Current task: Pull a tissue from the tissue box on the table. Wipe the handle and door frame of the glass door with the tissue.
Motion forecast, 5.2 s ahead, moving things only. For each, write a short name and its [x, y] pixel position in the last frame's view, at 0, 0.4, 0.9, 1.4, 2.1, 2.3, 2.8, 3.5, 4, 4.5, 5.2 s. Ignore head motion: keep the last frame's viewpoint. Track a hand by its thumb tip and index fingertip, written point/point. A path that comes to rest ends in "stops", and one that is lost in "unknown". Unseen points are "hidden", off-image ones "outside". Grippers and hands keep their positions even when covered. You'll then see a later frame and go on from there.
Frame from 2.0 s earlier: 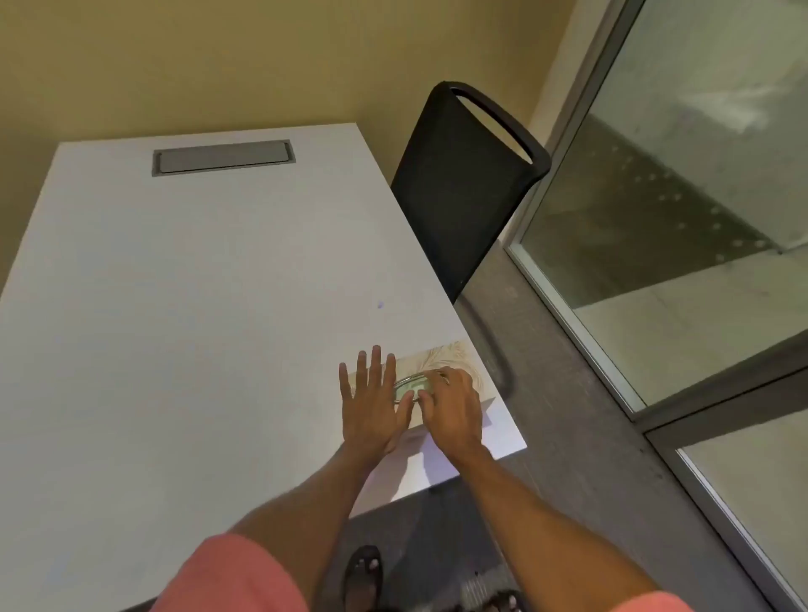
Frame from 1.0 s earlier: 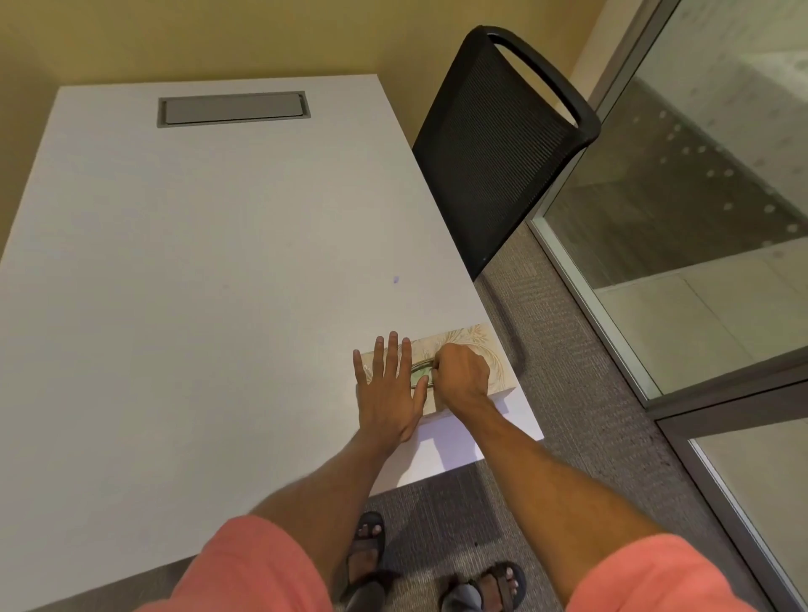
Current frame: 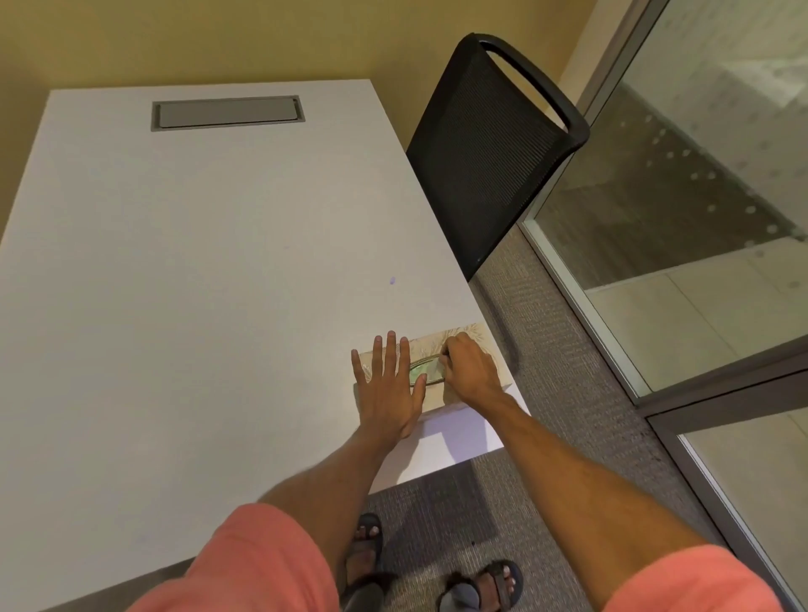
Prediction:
white tissue: hidden [442, 355] [465, 322] [607, 340] outside outside outside outside outside outside outside
left hand: [421, 375]/[399, 341] [422, 375]/[400, 339] [434, 322]/[438, 324] [604, 342]/[604, 330] outside/[805, 315] outside outside outside outside outside outside
right hand: [445, 354]/[445, 356] [461, 333]/[454, 337] [500, 298]/[493, 301] [656, 311]/[636, 318] outside outside outside outside outside outside outside

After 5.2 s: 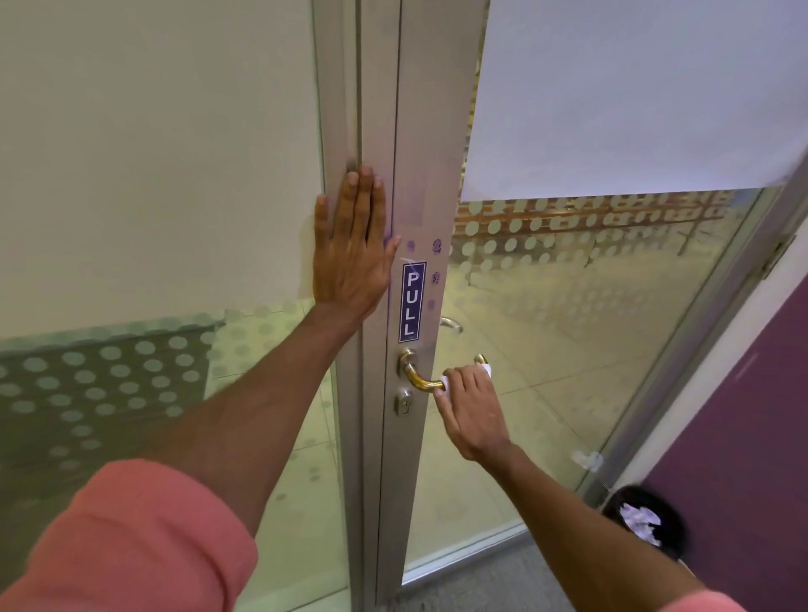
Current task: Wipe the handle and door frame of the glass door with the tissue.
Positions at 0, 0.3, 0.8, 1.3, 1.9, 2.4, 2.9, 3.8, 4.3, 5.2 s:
white tissue: [466, 376] [442, 378] [446, 383] [460, 376] [464, 376] [452, 380] [441, 387] [479, 368] [468, 377] [433, 389]
right hand: [442, 386]/[448, 391] [408, 396]/[426, 390] [389, 397]/[419, 380] [418, 391]/[439, 388] [459, 370]/[465, 383] [401, 388]/[420, 392] [438, 394]/[443, 381] [493, 358]/[470, 357] [488, 374]/[464, 361] [462, 379]/[428, 365]

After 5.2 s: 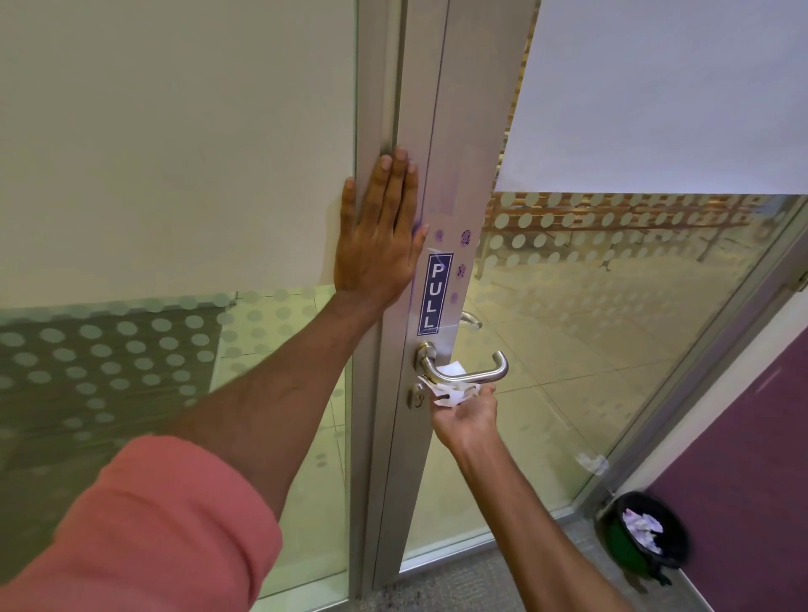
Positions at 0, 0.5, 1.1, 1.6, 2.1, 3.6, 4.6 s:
white tissue: [449, 385] [433, 382] [459, 393] [453, 327] [420, 355] [429, 360] [420, 354]
right hand: [480, 377]/[445, 360] [472, 380]/[434, 361] [462, 394]/[474, 395] [454, 348]/[451, 322] [413, 393]/[416, 349] [434, 377]/[435, 349] [420, 396]/[421, 352]

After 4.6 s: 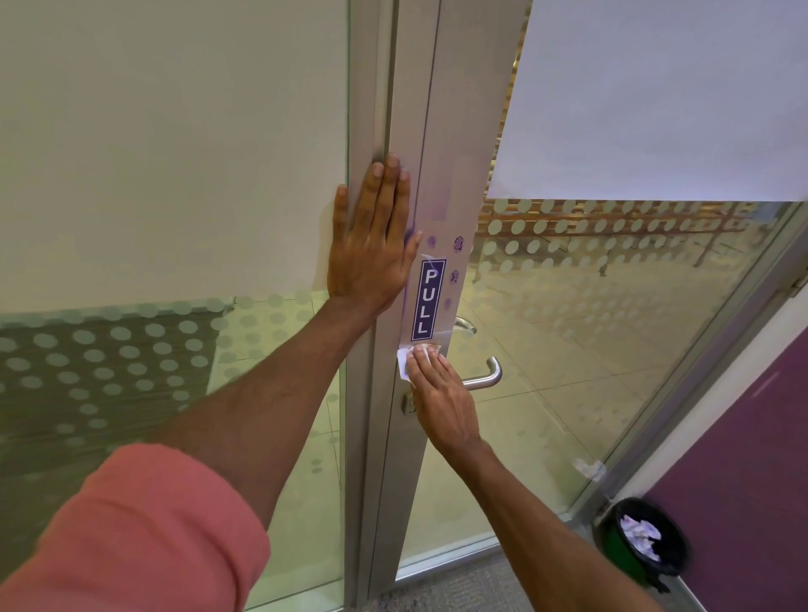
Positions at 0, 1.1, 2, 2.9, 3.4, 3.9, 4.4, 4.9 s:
white tissue: [414, 360] [413, 377] [439, 384] [476, 371] [459, 442] [472, 484] [469, 482] [450, 457]
left hand: [422, 225]/[397, 168] [420, 224]/[397, 168] [419, 225]/[396, 167] [415, 227]/[392, 169] [458, 434]/[446, 457] [452, 496]/[452, 479] [454, 482]/[444, 450] [437, 422]/[431, 397]
right hand: [414, 402]/[415, 358] [422, 424]/[412, 376] [459, 392]/[443, 373] [498, 359]/[474, 351] [472, 438]/[459, 430] [488, 487]/[483, 475] [491, 461]/[484, 459] [453, 446]/[449, 438]

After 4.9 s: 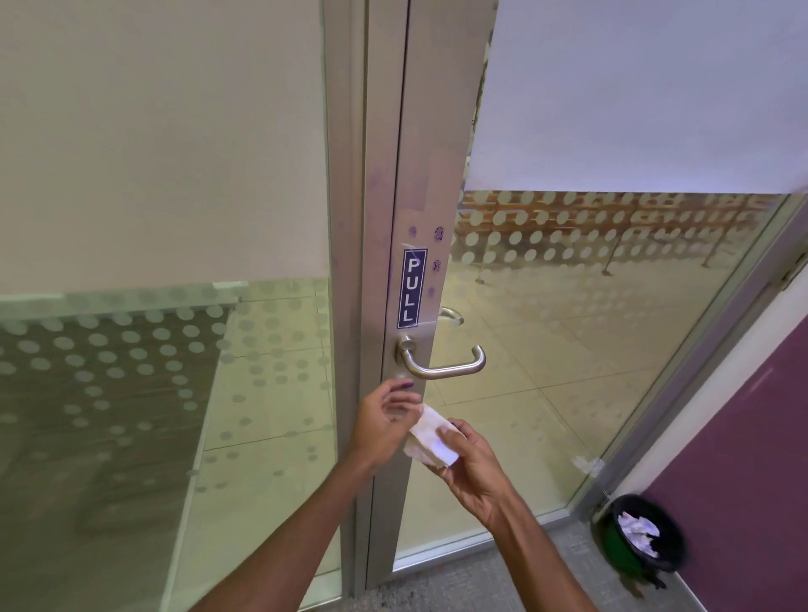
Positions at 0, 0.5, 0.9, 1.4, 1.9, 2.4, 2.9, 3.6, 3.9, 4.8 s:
white tissue: [431, 437] [447, 279] [454, 215] [428, 230] [422, 248] [434, 255] [437, 257] [425, 232] [417, 276] [432, 244]
left hand: [418, 403]/[414, 380] [409, 209]/[390, 148] [410, 194]/[385, 134] [415, 197]/[389, 135] [415, 198]/[390, 136] [415, 198]/[390, 137] [412, 197]/[387, 135] stops
right hand: [435, 426]/[432, 419] [448, 280]/[450, 256] [445, 258]/[460, 203] [392, 272]/[414, 228] [384, 292]/[412, 247] [395, 298]/[428, 253] [402, 301]/[433, 256] [383, 289]/[408, 237] [399, 326]/[407, 274] [399, 305]/[421, 253]

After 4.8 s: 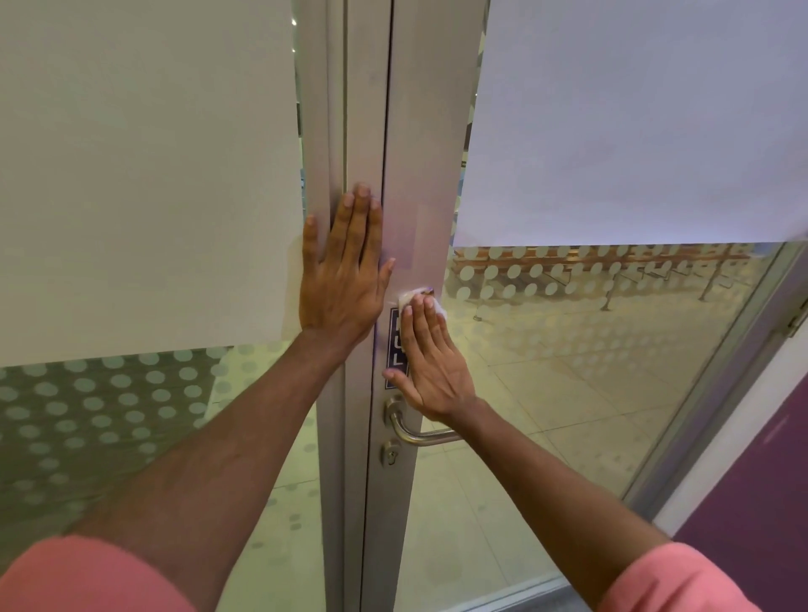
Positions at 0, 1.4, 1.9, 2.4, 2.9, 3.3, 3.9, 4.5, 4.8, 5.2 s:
white tissue: [420, 302] [430, 291] [435, 273] [427, 326] [404, 353] [405, 298] [431, 292] [405, 330] [405, 291] [432, 231]
right hand: [386, 368]/[409, 311] [404, 350]/[419, 299] [395, 331]/[424, 276] [410, 369]/[419, 313] [396, 406]/[396, 352] [376, 362]/[387, 300] [413, 344]/[422, 285] [378, 384]/[395, 327] [381, 341]/[400, 283] [406, 277]/[433, 229]

